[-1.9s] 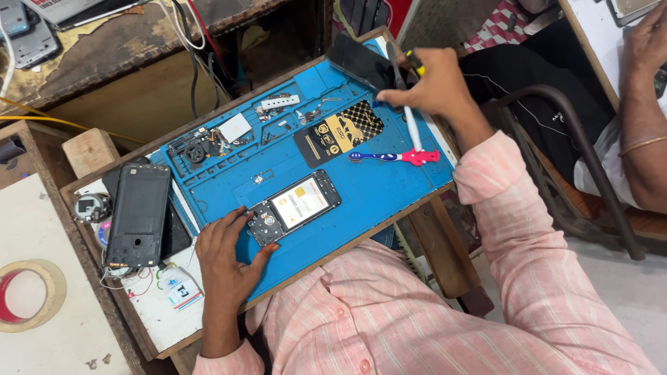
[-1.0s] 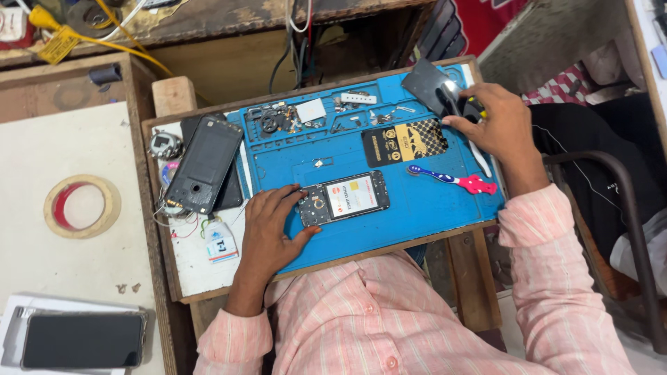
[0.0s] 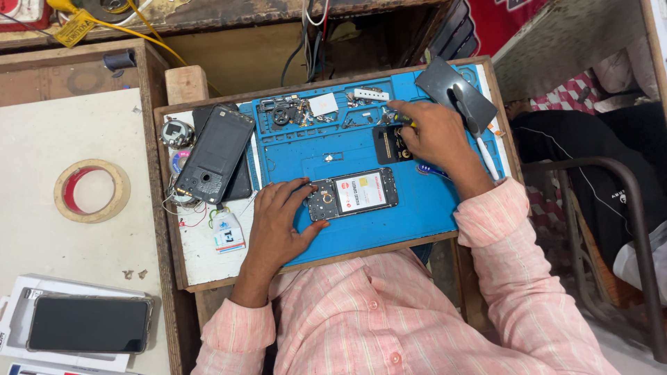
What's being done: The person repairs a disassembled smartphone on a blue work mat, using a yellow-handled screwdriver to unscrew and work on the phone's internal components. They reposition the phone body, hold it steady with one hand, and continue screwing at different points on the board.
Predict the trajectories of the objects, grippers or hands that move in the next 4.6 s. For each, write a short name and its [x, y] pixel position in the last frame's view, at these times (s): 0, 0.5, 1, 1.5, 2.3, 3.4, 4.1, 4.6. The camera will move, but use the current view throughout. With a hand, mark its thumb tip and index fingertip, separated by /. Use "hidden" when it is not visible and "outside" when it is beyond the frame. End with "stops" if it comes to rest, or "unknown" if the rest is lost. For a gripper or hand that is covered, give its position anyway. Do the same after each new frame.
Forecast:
yellow-handled screwdriver: [404, 121] [399, 122] [404, 113] [412, 103] [393, 114] [426, 112] [421, 109] [388, 148]
left hand: [326, 224]/[311, 189] [324, 226]/[310, 190] [324, 226]/[310, 191] [324, 227]/[311, 190] [321, 227]/[309, 193] [322, 227]/[309, 193] [323, 226]/[310, 192] [338, 200]/[327, 173]
right hand: [405, 130]/[393, 104] [390, 131]/[393, 117] [400, 118]/[395, 111] [398, 102]/[399, 100] [375, 114]/[375, 99] [427, 120]/[411, 103] [417, 117]/[414, 100] [380, 162]/[386, 142]

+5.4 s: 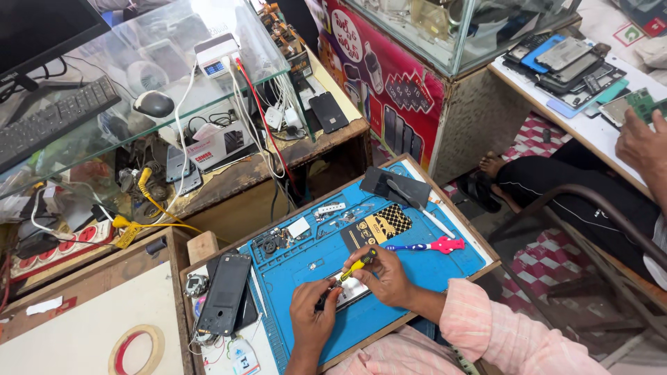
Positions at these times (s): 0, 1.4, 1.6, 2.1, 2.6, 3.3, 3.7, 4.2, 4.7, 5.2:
yellow-handled screwdriver: [357, 266] [365, 266] [367, 266] [367, 267] [373, 264] [377, 267] [377, 272] stops
left hand: [339, 289]/[332, 283] [340, 291]/[334, 283] [343, 291]/[336, 284] [343, 291]/[336, 287] [344, 295]/[335, 290] [347, 297]/[337, 290] [346, 297]/[337, 292] [351, 299]/[337, 292] [348, 297]/[337, 291] [346, 296]/[335, 289]
right hand: [354, 273]/[353, 261] [345, 282]/[346, 267] [346, 283]/[346, 267] [347, 285]/[346, 270] [354, 280]/[354, 269] [362, 284]/[360, 273] [362, 290]/[360, 276] stops

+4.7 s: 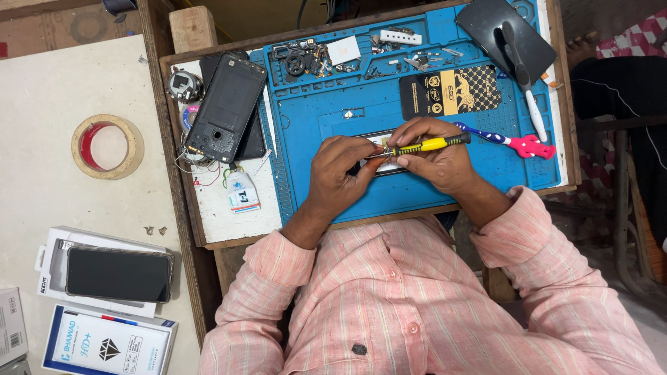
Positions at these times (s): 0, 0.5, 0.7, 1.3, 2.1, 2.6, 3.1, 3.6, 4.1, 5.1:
yellow-handled screwdriver: [429, 145] [427, 146] [427, 144] [429, 147] [429, 148] [432, 149] [432, 144] [433, 138] [436, 132] [435, 139]
right hand: [399, 160]/[403, 144] [397, 160]/[403, 139] [397, 159]/[404, 139] [397, 159]/[406, 147] [399, 160]/[404, 146] [402, 161]/[410, 150] [403, 157]/[410, 142] [406, 148]/[410, 137] [411, 139]/[413, 136] [408, 144]/[414, 141]

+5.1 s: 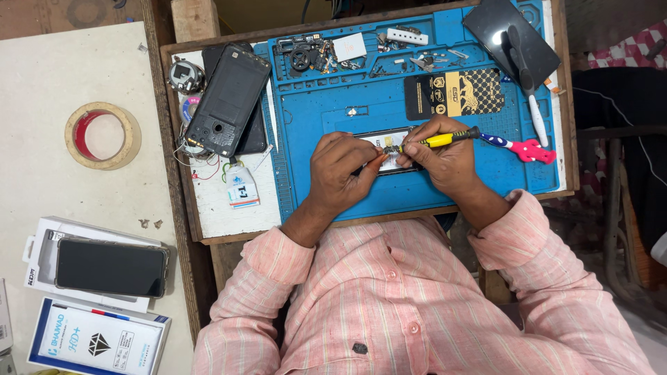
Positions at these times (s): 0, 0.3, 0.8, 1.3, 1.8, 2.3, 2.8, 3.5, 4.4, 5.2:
yellow-handled screwdriver: [438, 141] [437, 142] [436, 145] [453, 146] [440, 177] [437, 180] [439, 178] [449, 136] [446, 120] [474, 119]
left hand: [384, 156]/[375, 158] [383, 156]/[377, 153] [380, 155]/[377, 152] [373, 150]/[373, 145] [356, 157]/[360, 157] [356, 161]/[359, 159] [363, 159]/[364, 155] [367, 151]/[371, 142] [380, 154]/[385, 148] [368, 186]/[362, 134]
right hand: [410, 145]/[417, 141] [410, 145]/[417, 142] [407, 147]/[417, 145] [423, 145]/[435, 134] [403, 176]/[424, 159] [401, 179]/[421, 161] [403, 177]/[419, 159] [421, 142]/[432, 119] [421, 137]/[478, 88] [456, 125]/[513, 103]

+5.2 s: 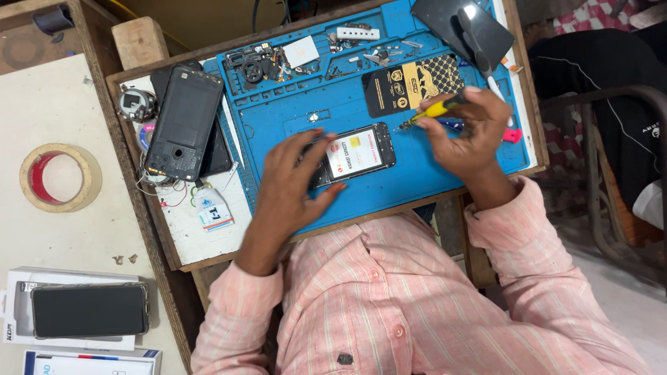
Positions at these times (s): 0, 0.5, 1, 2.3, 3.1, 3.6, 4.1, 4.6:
yellow-handled screwdriver: [436, 108] [425, 108] [432, 110] [418, 120] [410, 116] [386, 120] [393, 119] [400, 118]
opened smartphone with white battery: [347, 155] [344, 156] [346, 156] [345, 156] [343, 159] [332, 155] [320, 153] [342, 157]
left hand: [341, 189]/[326, 139] [318, 194]/[295, 145] [318, 191]/[300, 151] [316, 191]/[301, 153] [313, 192]/[297, 152] [307, 184]/[293, 139] [302, 178]/[288, 136] [314, 187]/[299, 149]
right hand: [419, 116]/[470, 88] [411, 118]/[451, 93] [418, 116]/[465, 89] [399, 134]/[433, 106] [379, 142]/[414, 104] [370, 134]/[387, 106] [369, 137]/[385, 108] [389, 130]/[415, 104]

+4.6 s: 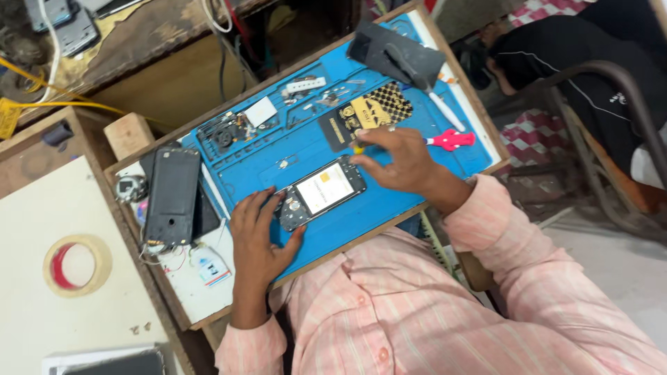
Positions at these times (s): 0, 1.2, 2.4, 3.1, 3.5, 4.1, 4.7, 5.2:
yellow-handled screwdriver: [359, 148] [325, 193] [310, 187] [326, 179] [331, 175] [331, 176] [326, 179] [325, 180]
opened smartphone with white battery: [319, 193] [306, 190] [297, 194] [308, 187] stops
left hand: [301, 225]/[278, 194] [310, 226]/[301, 222] [297, 215]/[288, 216] [306, 213]/[296, 210] [308, 212]/[298, 210] [306, 212]/[302, 206] [311, 209]/[304, 198] [308, 209]/[304, 208]
right hand: [354, 160]/[365, 134] [323, 209]/[338, 173] [308, 202]/[321, 165] [320, 190]/[336, 153] [325, 186]/[343, 146] [324, 186]/[340, 144] [319, 189]/[335, 148] [318, 189]/[333, 153]

